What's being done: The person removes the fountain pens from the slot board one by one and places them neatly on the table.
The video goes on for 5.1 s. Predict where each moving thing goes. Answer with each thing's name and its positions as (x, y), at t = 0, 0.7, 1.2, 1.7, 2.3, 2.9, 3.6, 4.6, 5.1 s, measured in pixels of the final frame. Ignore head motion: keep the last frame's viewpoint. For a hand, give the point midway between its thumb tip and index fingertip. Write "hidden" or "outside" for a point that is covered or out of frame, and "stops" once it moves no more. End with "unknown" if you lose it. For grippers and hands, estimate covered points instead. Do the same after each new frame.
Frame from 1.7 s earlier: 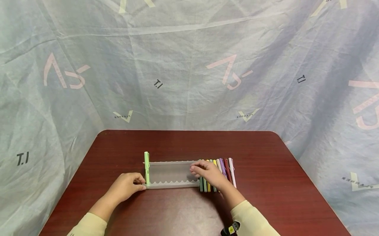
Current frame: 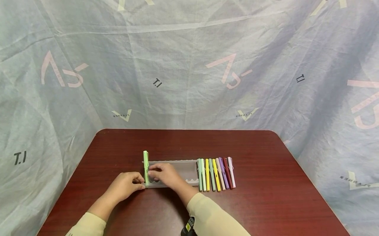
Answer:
light green fountain pen: (146, 168) (146, 168) (148, 164) (159, 168) (170, 168) (182, 167) (193, 167) (214, 167) (227, 167)
right hand: (150, 171) (147, 173) (149, 168) (159, 171) (171, 171) (183, 170) (194, 170) (216, 169) (228, 169)

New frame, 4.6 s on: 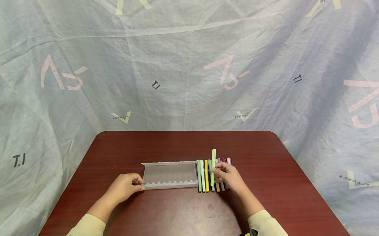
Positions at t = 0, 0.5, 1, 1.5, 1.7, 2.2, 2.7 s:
light green fountain pen: (213, 167) (226, 167) (236, 169) (238, 172) stops
right hand: (214, 169) (227, 170) (237, 170) (240, 174) stops

